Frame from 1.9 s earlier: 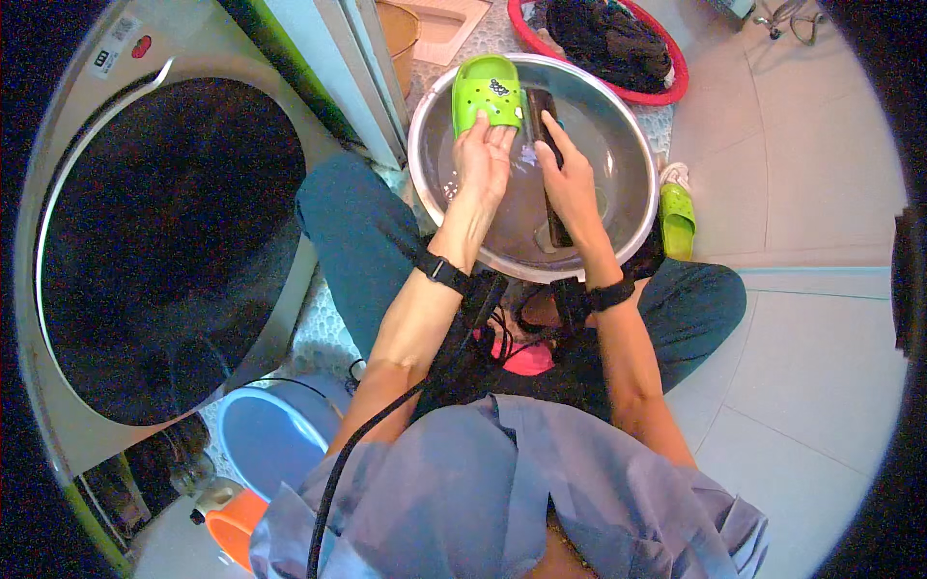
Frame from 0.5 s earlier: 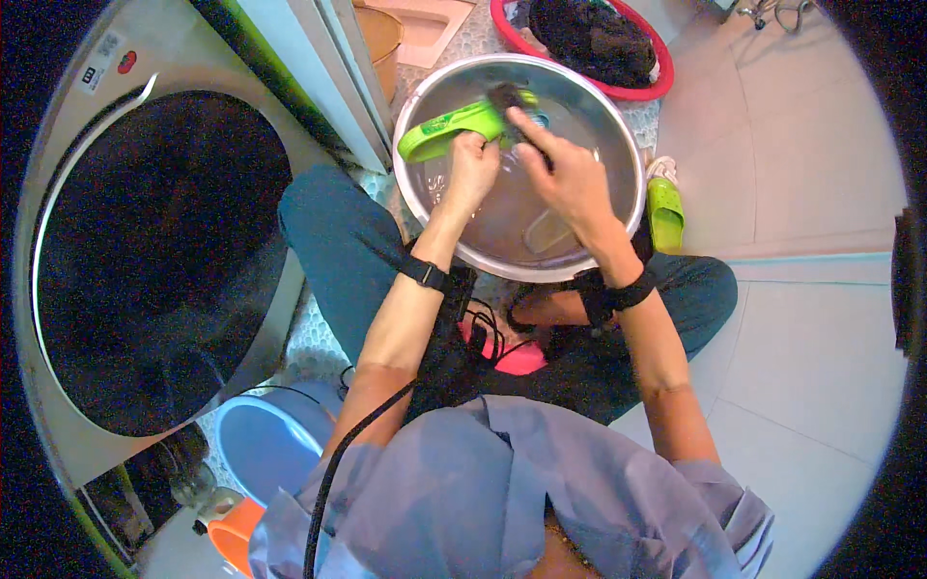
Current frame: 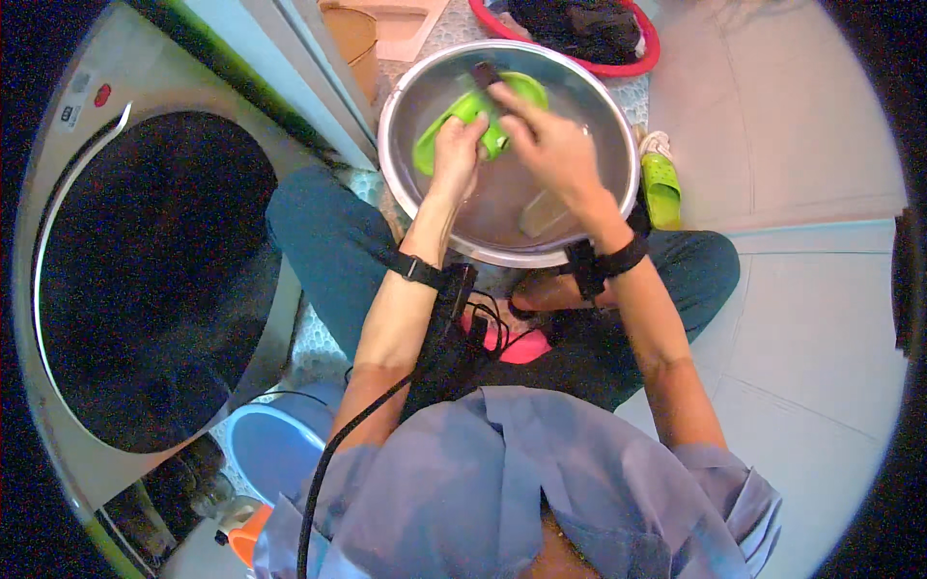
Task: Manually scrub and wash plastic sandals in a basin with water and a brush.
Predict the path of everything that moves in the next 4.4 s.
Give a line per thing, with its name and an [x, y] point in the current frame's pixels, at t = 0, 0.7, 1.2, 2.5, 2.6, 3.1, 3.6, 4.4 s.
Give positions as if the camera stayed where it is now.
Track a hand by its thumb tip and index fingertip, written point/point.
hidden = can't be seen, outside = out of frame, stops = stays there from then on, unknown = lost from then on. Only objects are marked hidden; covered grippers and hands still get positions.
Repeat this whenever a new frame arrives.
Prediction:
lime green perforated sandal: [479, 119] [482, 136] [466, 114] [455, 175] [460, 168] [460, 180] [458, 216] [393, 246]
brown scrub brush with green bristles: [507, 110] [523, 162] [495, 183] [491, 177] [494, 179] [487, 203] [477, 233] [416, 287]
left hand: [483, 122]/[494, 114] [459, 110]/[478, 102] [450, 119]/[465, 110] [435, 189]/[430, 190] [448, 191]/[435, 188] [478, 199]/[476, 207] [471, 239]/[473, 229] [373, 207]/[413, 220]
right hand: [519, 124]/[511, 93] [517, 168]/[519, 128] [486, 196]/[481, 156] [476, 194]/[499, 160] [480, 194]/[503, 159] [509, 191]/[521, 178] [480, 238]/[478, 224] [406, 283]/[414, 262]

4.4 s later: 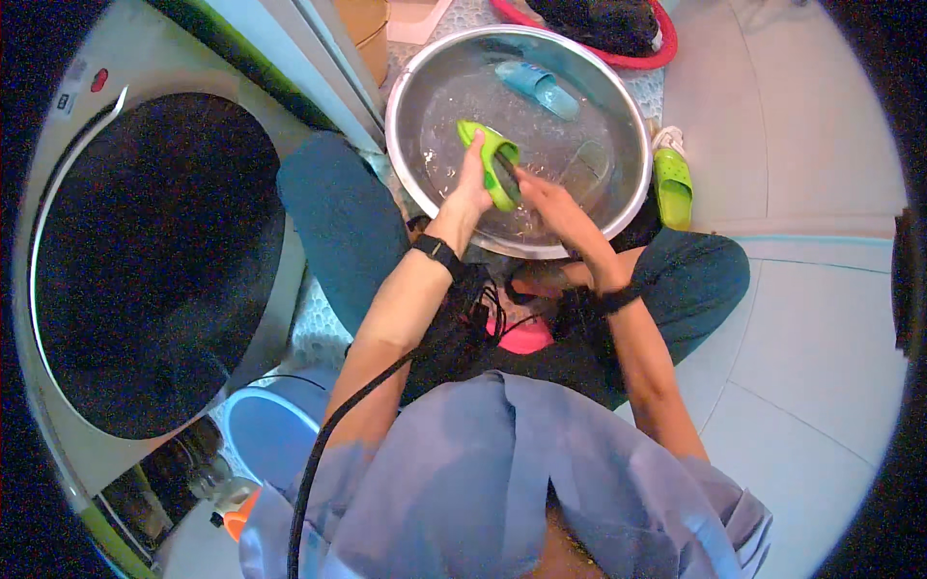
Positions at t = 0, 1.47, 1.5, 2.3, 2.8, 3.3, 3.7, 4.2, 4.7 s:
lime green perforated sandal: [492, 162] [545, 137] [535, 141] [520, 106] [518, 105] [516, 109] [510, 107] [524, 112] [523, 130]
brown scrub brush with green bristles: [521, 193] [576, 107] [564, 118] [565, 174] [548, 170] [543, 164] [573, 180] [563, 127] [523, 130]
left hand: [479, 130]/[508, 143] [557, 153]/[554, 131] [553, 150]/[549, 127] [477, 87]/[537, 87] [478, 90]/[536, 94] [478, 96]/[530, 97] [523, 106]/[502, 93] [545, 140]/[506, 100] [491, 141]/[476, 137]
right hand: [520, 188]/[516, 175] [566, 118]/[562, 93] [563, 128]/[558, 101] [568, 189]/[567, 157] [548, 184]/[548, 155] [543, 177]/[545, 153] [566, 179]/[568, 152] [547, 113]/[545, 115] [525, 144]/[533, 132]

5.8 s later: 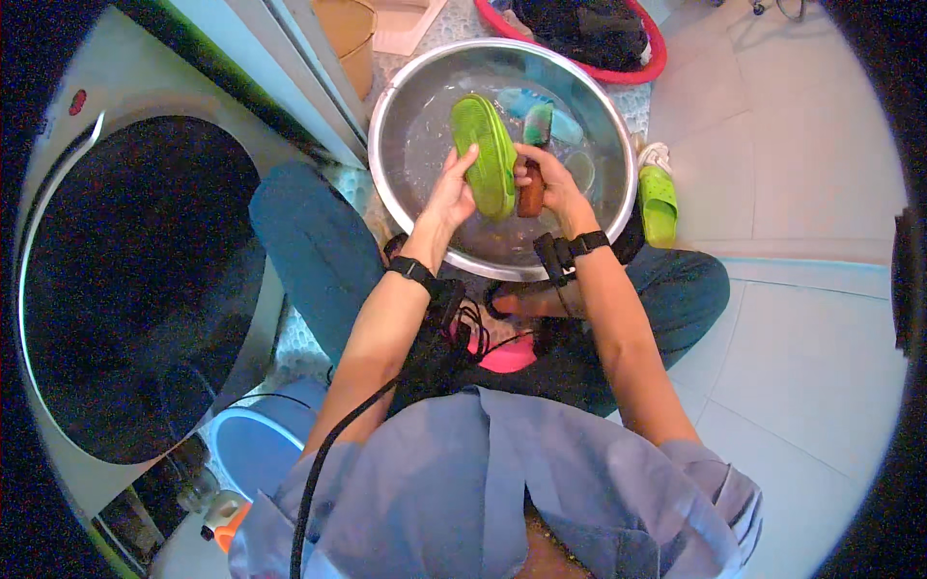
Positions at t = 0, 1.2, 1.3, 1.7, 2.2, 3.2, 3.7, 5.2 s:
lime green perforated sandal: [485, 156] [488, 163] [477, 144] [424, 190] [760, 313] hidden hidden hidden
brown scrub brush with green bristles: [535, 159] [550, 165] [568, 185] [461, 230] [770, 412] [604, 164] [494, 111] [423, 186]
light blue plastic sandal: [545, 113] [545, 113] [545, 113] [545, 113] [545, 113] [545, 113] [545, 113] [376, 171]
left hand: [474, 148]/[485, 141] [470, 145]/[475, 146] [447, 131]/[466, 137] [401, 187]/[421, 179] [376, 174]/[388, 170] [255, 560]/[284, 571] [264, 566]/outside [348, 133]/[396, 142]
right hand: [517, 145]/[516, 151] [542, 156]/[550, 146] [554, 167]/[555, 172] [424, 248]/[451, 227] [794, 367]/[796, 338] [569, 197]/[603, 148] [487, 120]/[496, 117] [395, 169]/[398, 179]

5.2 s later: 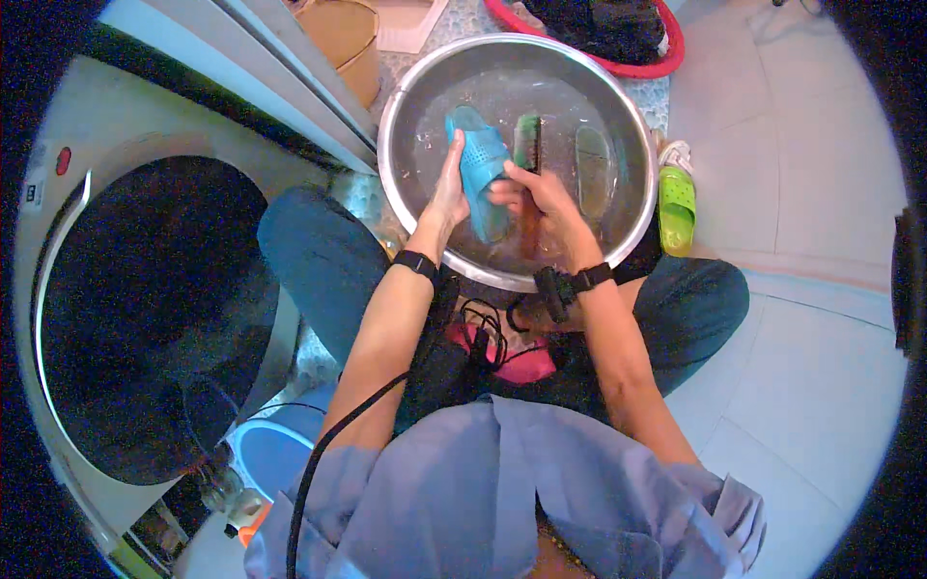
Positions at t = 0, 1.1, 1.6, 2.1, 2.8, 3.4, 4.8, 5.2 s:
brown scrub brush with green bristles: [529, 184] [539, 118] [532, 111] [520, 195] [510, 141] [508, 171] [513, 141] [516, 150]
light blue plastic sandal: [479, 171] [504, 173] [500, 178] [485, 142] [483, 140] [475, 108] [462, 91] [457, 93]
left hand: [453, 133]/[497, 144] [521, 162]/[503, 135] [520, 164]/[502, 135] [438, 109]/[488, 117] [439, 101]/[492, 106] [448, 100]/[493, 106] [458, 92]/[487, 93] [461, 93]/[487, 92]
right hand: [502, 168]/[503, 177] [530, 121]/[530, 100] [530, 113]/[526, 97] [509, 185]/[507, 160] [492, 133]/[494, 116] [490, 158]/[500, 126] [497, 128]/[505, 103] [500, 132]/[507, 106]

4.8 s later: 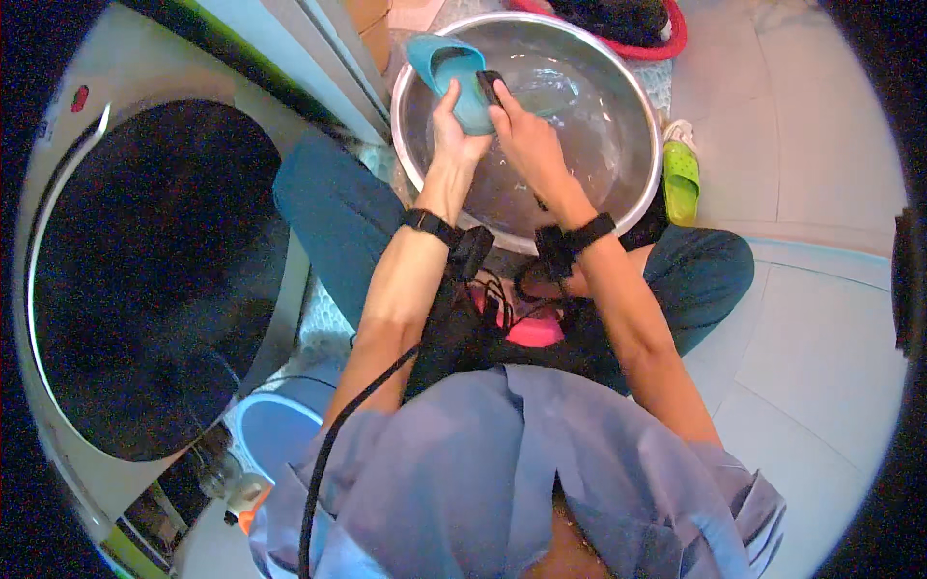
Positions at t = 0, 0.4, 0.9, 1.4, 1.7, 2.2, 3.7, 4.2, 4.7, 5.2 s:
brown scrub brush with green bristles: [510, 127] [514, 136] [551, 140] [521, 164] [535, 111] [543, 123] [532, 97] [516, 169] [495, 141] [526, 134]
light blue plastic sandal: [453, 80] [448, 82] [476, 83] [471, 85] [510, 94] [508, 98] [513, 100] [464, 86] [483, 84] [479, 84]
left hand: [449, 80]/[479, 80] [452, 81]/[480, 78] [467, 84]/[497, 84] [446, 87]/[492, 89] [478, 89]/[516, 95] [479, 94]/[521, 96] [474, 95]/[514, 99] [431, 93]/[487, 91] [446, 85]/[503, 88] [442, 84]/[494, 76]
right hand: [492, 115]/[499, 88] [496, 119]/[502, 92] [518, 132]/[526, 97] [518, 158]/[518, 133] [521, 100]/[528, 84] [517, 109]/[527, 82] [522, 120]/[531, 94] [529, 202]/[530, 159] [496, 172]/[494, 136] [521, 158]/[525, 124]

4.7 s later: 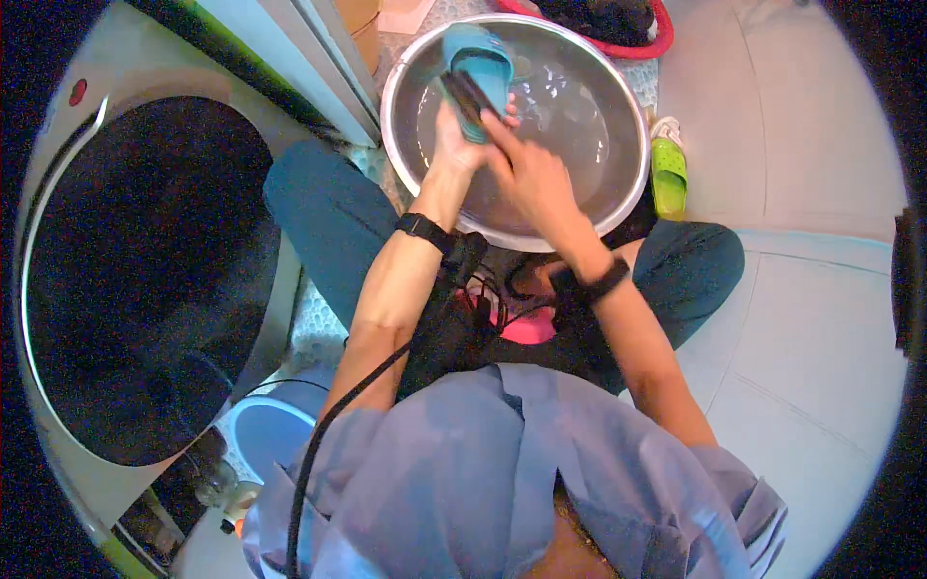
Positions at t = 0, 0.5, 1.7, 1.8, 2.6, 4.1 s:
brown scrub brush with green bristles: [491, 130] [521, 124] [507, 134] [515, 123] [522, 164] [522, 107]
light blue plastic sandal: [478, 78] [474, 78] [441, 103] [452, 98] [466, 90] [508, 106]
left hand: [442, 80]/[497, 82] [438, 79]/[489, 71] [460, 88]/[472, 82] [466, 89]/[478, 82] [439, 90]/[481, 86] [453, 67]/[523, 71]
right hand: [492, 160]/[491, 126] [517, 148]/[520, 115] [510, 153]/[514, 120] [513, 149]/[516, 117] [530, 193]/[527, 155] [527, 151]/[537, 116]

